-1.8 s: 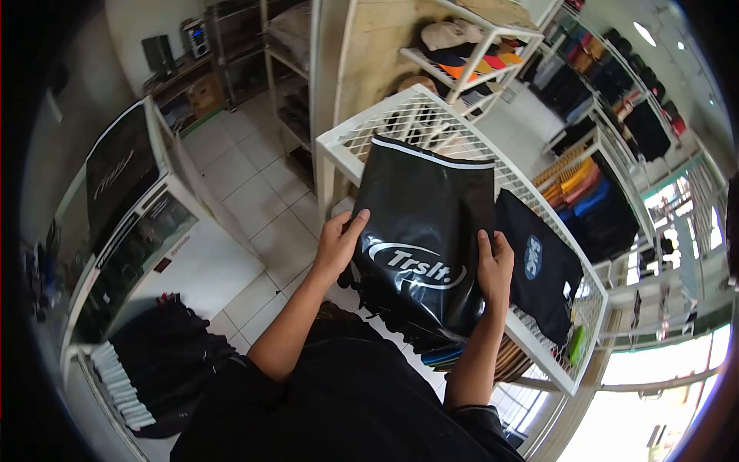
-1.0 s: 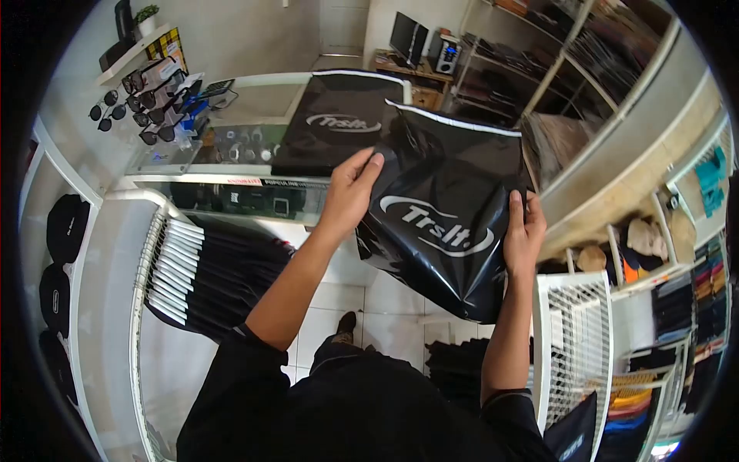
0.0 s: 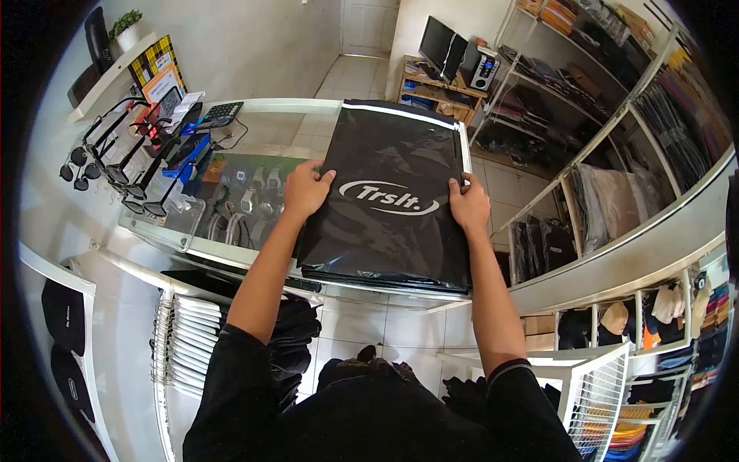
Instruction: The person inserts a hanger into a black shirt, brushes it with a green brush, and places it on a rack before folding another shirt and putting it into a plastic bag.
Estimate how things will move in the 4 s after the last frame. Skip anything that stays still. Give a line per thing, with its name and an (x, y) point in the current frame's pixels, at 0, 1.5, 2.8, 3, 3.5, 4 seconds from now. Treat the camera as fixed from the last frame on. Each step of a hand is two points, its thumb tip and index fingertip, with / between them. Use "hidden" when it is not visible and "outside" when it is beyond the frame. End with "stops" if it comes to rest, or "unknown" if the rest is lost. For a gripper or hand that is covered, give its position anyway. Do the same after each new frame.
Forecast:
black Trslt plastic bag: (389, 194) (398, 207) (482, 288) stops
left hand: (332, 172)/(322, 166) (335, 249)/(330, 221) outside outside outside outside
right hand: (451, 181)/(464, 176) (443, 263)/(468, 242) outside outside outside outside

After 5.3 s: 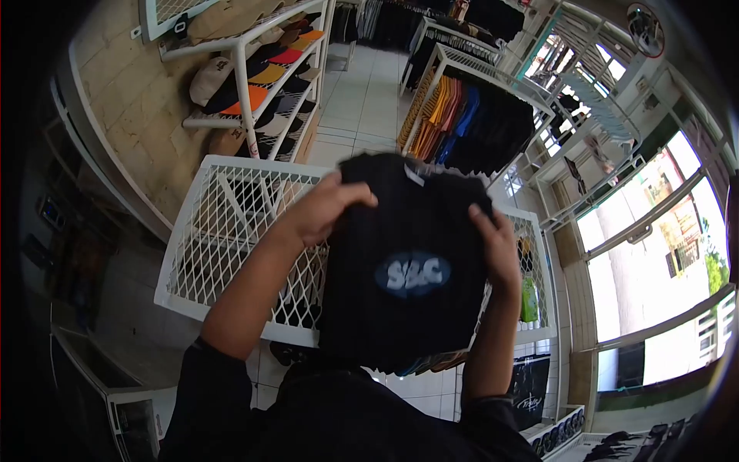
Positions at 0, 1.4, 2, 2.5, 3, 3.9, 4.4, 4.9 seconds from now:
black S&C T-shirt: (406, 266) (409, 226) (381, 300) (384, 302) (385, 298) (371, 274) (367, 270) (367, 269)
left hand: (372, 193)/(372, 183) (347, 240)/(330, 183) (320, 357)/(303, 325) (352, 381)/(340, 358) (447, 228)/(431, 210) (387, 199)/(380, 199) (384, 197)/(380, 191) (337, 178)/(327, 174)
right hand: (472, 207)/(463, 203) (482, 244)/(494, 220) (428, 358)/(457, 334) (418, 370)/(449, 343) (416, 363)/(453, 340) (427, 203)/(426, 199) (403, 183)/(406, 181) (404, 185)/(408, 188)

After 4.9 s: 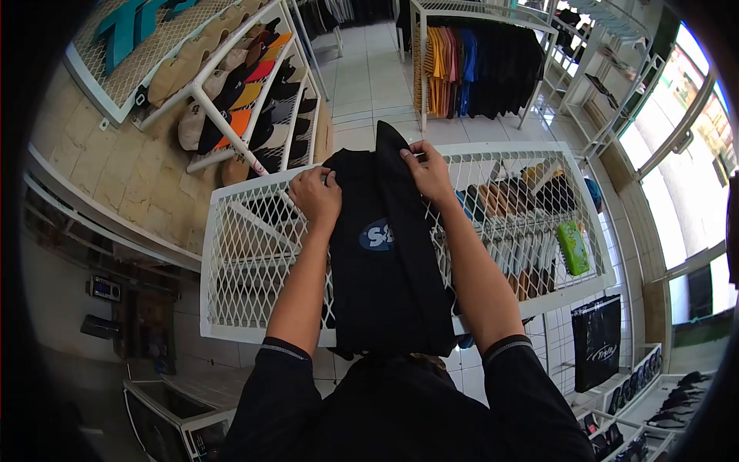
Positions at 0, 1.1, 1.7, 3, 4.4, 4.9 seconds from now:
black S&C T-shirt: (389, 252) (389, 238) (396, 264) (399, 281) (425, 240) (417, 235)
left hand: (331, 170)/(322, 170) (313, 216)/(301, 199) (343, 352)/(327, 363) (335, 352)/(335, 353) (352, 166)/(351, 162) (313, 136)/(319, 139)
right hand: (401, 154)/(408, 155) (465, 202)/(476, 184) (446, 347)/(462, 336) (488, 309)/(500, 290) (411, 163)/(420, 159) (413, 156)/(422, 160)

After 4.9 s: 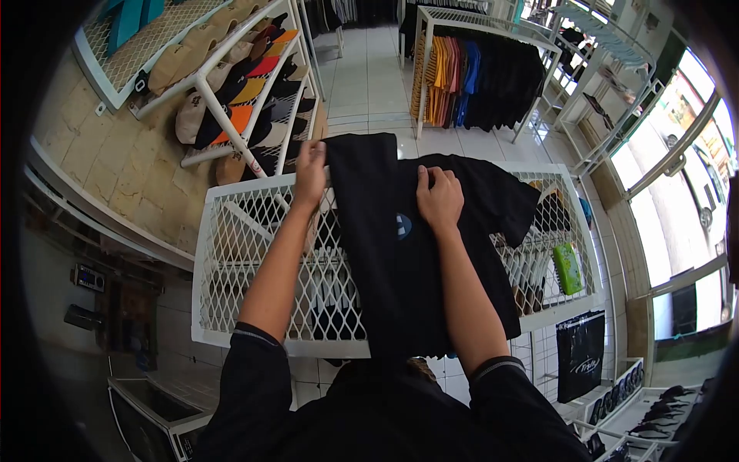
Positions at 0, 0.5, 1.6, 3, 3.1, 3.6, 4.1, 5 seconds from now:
black S&C T-shirt: (418, 248) (384, 257) (396, 285) (383, 282) (384, 275) (378, 237) (385, 261) (385, 278)
left hand: (321, 142)/(325, 144) (262, 167)/(257, 160) (338, 365)/(354, 358) (272, 314)/(286, 309) (263, 293)/(279, 287) (245, 164)/(253, 159) (288, 178)/(287, 180) (267, 344)/(250, 322)
right hand: (420, 170)/(427, 174) (417, 176)/(426, 174) (499, 333)/(504, 330) (486, 279)/(493, 257) (491, 266)/(496, 242) (502, 114)/(514, 97) (465, 154)/(490, 136) (516, 324)/(533, 298)

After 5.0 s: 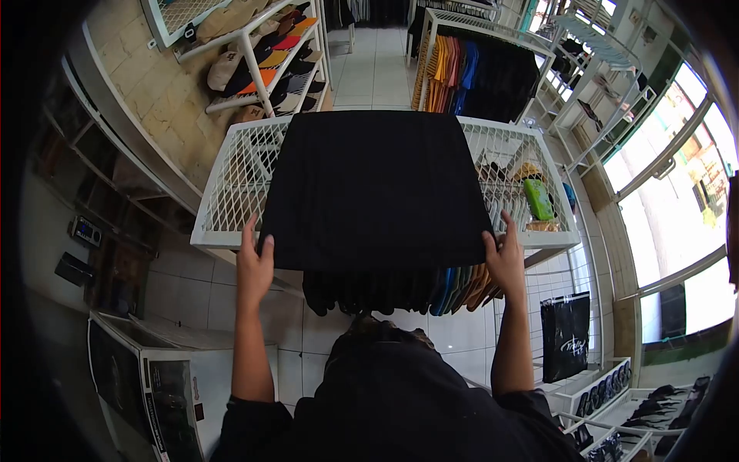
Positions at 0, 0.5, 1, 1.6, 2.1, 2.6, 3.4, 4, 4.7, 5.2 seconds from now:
white hanger with red label: hidden hidden hidden hidden outside outside outside (419, 364) (423, 294) (418, 291)
left hand: (263, 236)/(253, 212) (321, 277)/(306, 257) (421, 351)/(432, 330) (384, 443)/(401, 434) outside outside (439, 435)/(451, 426) (381, 362)/(385, 351) (329, 261)/(326, 251) (327, 261)/(325, 255)
right hand: (491, 234)/(505, 212) (487, 295)/(512, 274) (472, 409)/(490, 406) outside outside outside outside (414, 380)/(437, 377) (435, 308)/(443, 290) (432, 302)/(437, 283)

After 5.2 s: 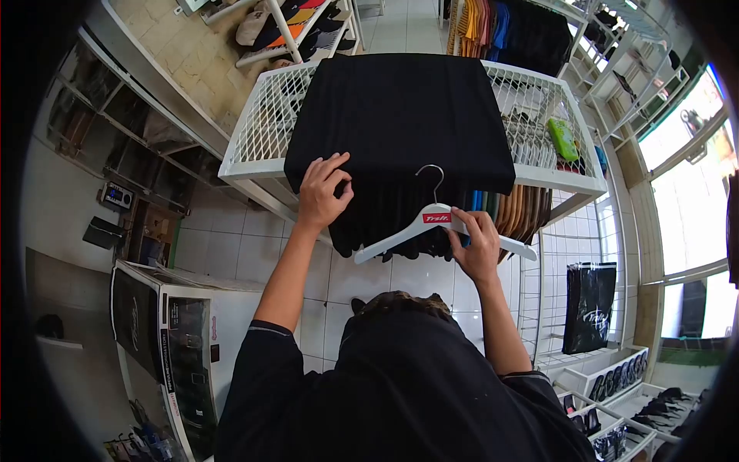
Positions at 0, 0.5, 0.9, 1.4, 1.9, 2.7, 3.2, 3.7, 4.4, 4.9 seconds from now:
black S&C T-shirt: (401, 121) (401, 121) (401, 121) (392, 121) (388, 114) (385, 111) (396, 115) (405, 119) stops
white hanger with red label: (438, 218) (440, 215) (427, 212) (406, 219) (402, 180) (437, 151) (430, 147) hidden hidden hidden
left hand: (348, 184)/(346, 177) (343, 186)/(344, 176) (337, 183)/(335, 176) (332, 161)/(326, 160) (326, 154)/(320, 155) (330, 163)/(326, 161) (349, 147)/(346, 136) (349, 143)/(345, 133) (365, 148)/(350, 142) (364, 151)/(339, 119)
right hand: (451, 230)/(456, 208) (454, 229)/(459, 205) (438, 225)/(442, 203) (423, 228)/(418, 207) (415, 189)/(421, 172) (425, 146)/(434, 127) (435, 134)/(440, 128) (521, 177)/(522, 158) (431, 150)/(443, 147) (432, 149)/(466, 124)

